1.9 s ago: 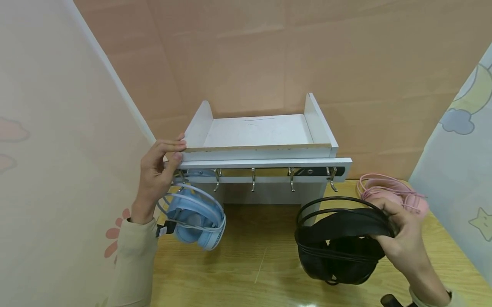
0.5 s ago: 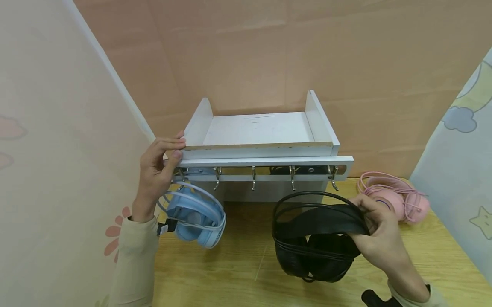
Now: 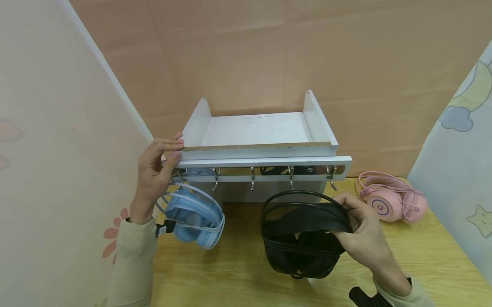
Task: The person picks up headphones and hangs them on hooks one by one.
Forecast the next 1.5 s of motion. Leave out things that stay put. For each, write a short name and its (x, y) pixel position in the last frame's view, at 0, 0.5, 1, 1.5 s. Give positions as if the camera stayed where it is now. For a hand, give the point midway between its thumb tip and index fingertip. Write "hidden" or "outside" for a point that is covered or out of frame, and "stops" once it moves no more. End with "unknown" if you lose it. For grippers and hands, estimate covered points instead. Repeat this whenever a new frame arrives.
black headphones: (304, 235) (295, 235) (287, 236) (280, 231)
right hand: (332, 220) (322, 220) (314, 219) (308, 215)

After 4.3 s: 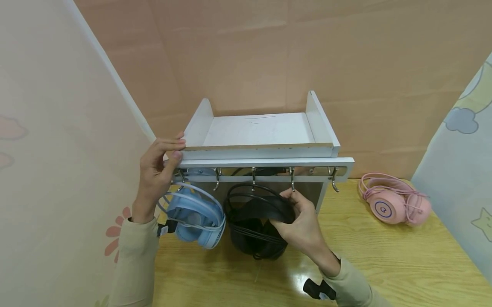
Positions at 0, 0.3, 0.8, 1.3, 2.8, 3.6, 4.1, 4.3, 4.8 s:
right hand: (276, 210) (274, 211) (271, 212) (273, 212) (271, 209) (273, 209) (282, 212) (286, 212) (307, 210)

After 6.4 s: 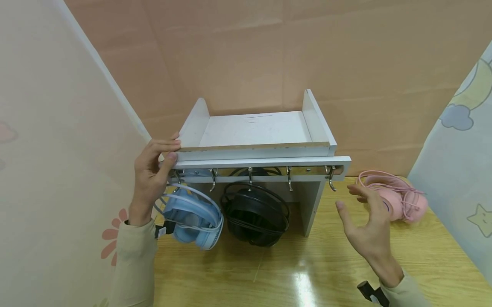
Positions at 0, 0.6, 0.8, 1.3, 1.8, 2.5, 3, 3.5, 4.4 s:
right hand: (351, 196) (372, 180) (376, 177) (385, 169) (394, 159) (401, 153) (406, 150) (407, 145) (413, 145)

